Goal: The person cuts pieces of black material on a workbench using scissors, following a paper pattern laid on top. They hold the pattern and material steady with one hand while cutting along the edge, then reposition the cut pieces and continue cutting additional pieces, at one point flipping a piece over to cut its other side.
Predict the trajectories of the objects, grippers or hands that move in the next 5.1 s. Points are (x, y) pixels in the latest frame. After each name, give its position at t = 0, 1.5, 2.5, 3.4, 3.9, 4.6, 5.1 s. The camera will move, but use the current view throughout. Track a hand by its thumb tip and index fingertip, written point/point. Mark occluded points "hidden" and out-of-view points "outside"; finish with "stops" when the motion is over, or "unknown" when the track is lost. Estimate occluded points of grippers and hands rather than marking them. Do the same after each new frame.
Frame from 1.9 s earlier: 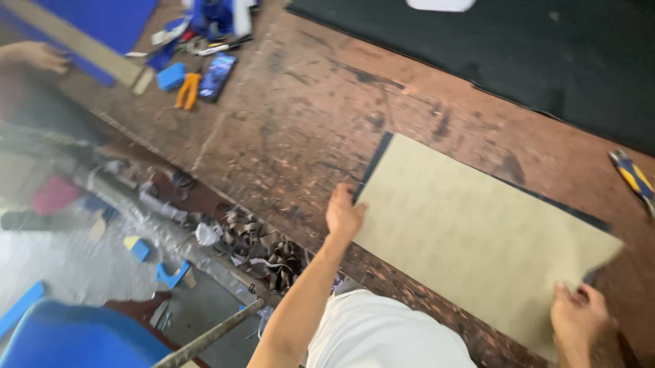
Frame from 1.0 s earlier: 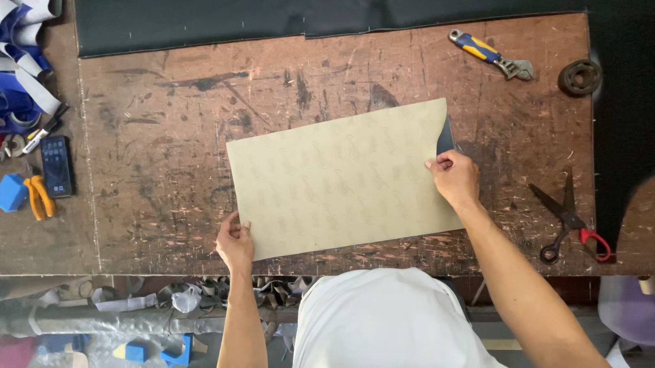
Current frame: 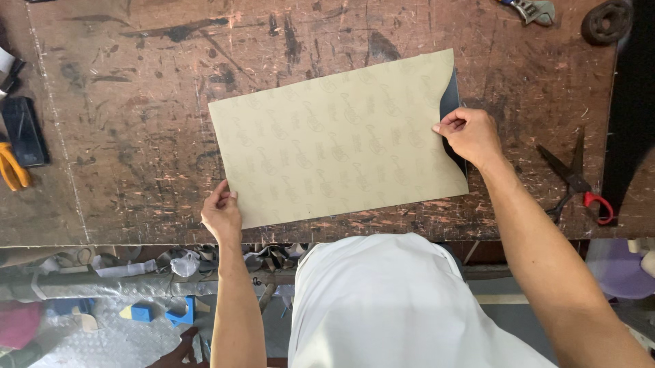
scissors with red and black handles: (576, 183) (576, 183) (576, 183) (570, 210) (468, 250) (475, 236) (478, 232)
left hand: (234, 194)/(226, 182) (232, 184)/(226, 178) (319, 173)/(316, 156) (465, 194)/(456, 176) stops
right hand: (436, 130)/(443, 128) (436, 126)/(444, 124) (516, 148)/(521, 142) (548, 243)/(572, 215) (458, 286)/(456, 276) (460, 268)/(464, 256) (462, 265)/(469, 255)

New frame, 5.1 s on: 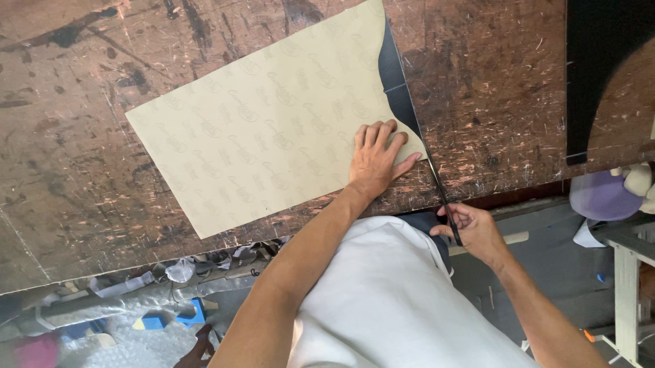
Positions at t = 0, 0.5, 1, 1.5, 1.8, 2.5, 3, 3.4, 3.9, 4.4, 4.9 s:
scissors with red and black handles: (442, 194) (447, 197) (452, 189) (457, 185) (459, 180) (459, 174) (458, 168) (455, 163) (449, 161) (442, 169) (427, 176)
left hand: (417, 156)/(403, 138) (417, 157)/(404, 138) (413, 149)/(403, 137) (411, 149)/(402, 135) (410, 147)/(401, 132) (406, 145)/(399, 126) (403, 142)/(397, 124) (386, 136)/(383, 110) (385, 131)/(384, 109) stops
right hand: (432, 232)/(439, 219) (439, 231)/(445, 218) (447, 226)/(451, 212) (455, 221)/(457, 206) (459, 215)/(459, 198) (459, 207)/(458, 192) (459, 201)/(458, 185) (457, 195)/(456, 180) (451, 193)/(451, 177) (437, 196)/(438, 181) (415, 200)/(420, 188)

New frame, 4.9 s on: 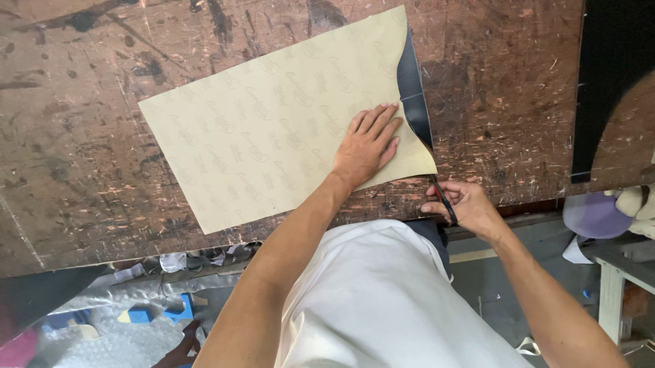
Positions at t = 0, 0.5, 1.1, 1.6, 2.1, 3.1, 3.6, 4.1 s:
scissors with red and black handles: (438, 187) (426, 187) (422, 187) (421, 185) (423, 185) hidden hidden hidden
left hand: (397, 141)/(399, 117) (395, 140)/(397, 112) (393, 139)/(397, 109) (393, 138)/(396, 109) (393, 139)/(395, 109) (387, 166)/(390, 128) (382, 155)/(390, 111) (374, 181)/(378, 140)
right hand: (424, 210)/(429, 199) (411, 204)/(417, 195) (403, 197)/(411, 188) (403, 194)/(410, 186) (405, 193)/(411, 185) (494, 144)/(512, 130) (460, 143)/(482, 121) (421, 139)/(442, 110)

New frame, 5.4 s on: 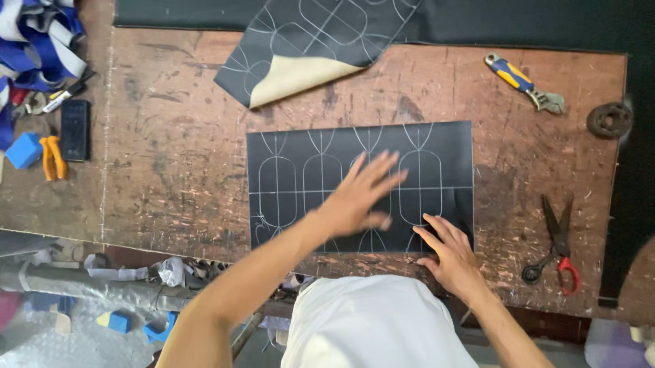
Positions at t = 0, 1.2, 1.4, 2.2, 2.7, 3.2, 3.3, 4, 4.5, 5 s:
chalk-marked black sheet with beige backing: (360, 188) (356, 224) (348, 216) (353, 215) (353, 213) (353, 215) (355, 214) (356, 214) stops
left hand: (386, 228)/(406, 172) (265, 245)/(265, 236) (255, 215)/(247, 217) (253, 217)/(242, 206) (252, 217)/(242, 206) (253, 217)/(243, 206) (254, 217)/(243, 206) (256, 217)/(243, 202) (437, 203)/(454, 187) (455, 200)/(460, 190)
right hand: (420, 261)/(416, 228) (444, 235)/(438, 233) (425, 203)/(427, 178) (409, 218)/(418, 186) (408, 217)/(418, 186) (410, 217)/(420, 186) (410, 217)/(419, 186) (407, 218)/(418, 185) (413, 222)/(429, 190) (422, 243)/(428, 224)

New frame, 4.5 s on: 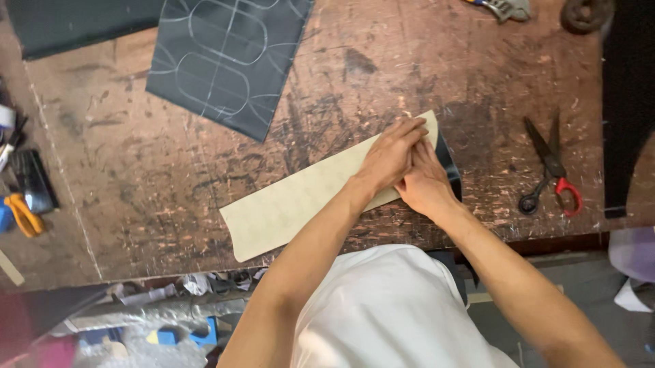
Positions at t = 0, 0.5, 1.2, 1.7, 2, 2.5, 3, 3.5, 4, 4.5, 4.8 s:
scissors with red and black handles: (553, 168) (553, 168) (551, 173) (515, 208) (443, 235) (432, 233) (438, 240) (435, 240) stops
left hand: (409, 153)/(423, 130) (427, 145)/(431, 132) (431, 170)/(430, 131) (432, 172)/(430, 132) (437, 181)/(428, 134) stops
right hand: (390, 179)/(398, 141) (402, 200)/(404, 178) (533, 214)/(561, 185) (480, 243)/(493, 219) (422, 264)/(432, 254) (408, 258)/(422, 260) (415, 269)/(424, 267) (414, 268)/(420, 264) (409, 264)/(419, 262) stops

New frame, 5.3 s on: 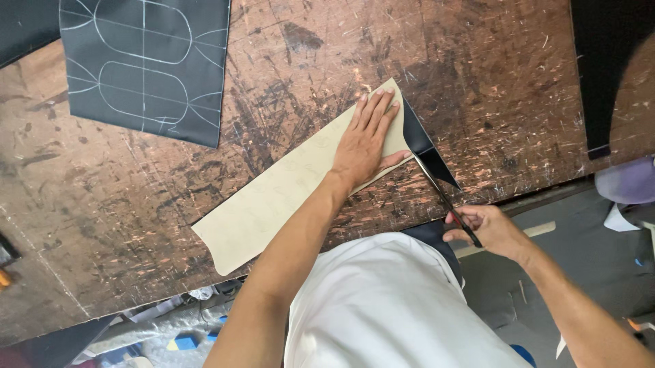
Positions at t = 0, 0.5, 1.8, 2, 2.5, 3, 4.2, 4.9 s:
scissors with red and black handles: (445, 199) (446, 199) (431, 198) (430, 200) (420, 200) (409, 199) (403, 191) (413, 183)
left hand: (410, 155)/(394, 102) (411, 155)/(394, 101) (398, 135)/(396, 102) stops
right hand: (446, 239)/(447, 226) (446, 238)/(449, 226) (423, 229)/(426, 218) (420, 228)/(424, 218) (407, 226)/(411, 219) (392, 222)/(397, 217) (382, 205)/(391, 202) (394, 197)/(400, 191)

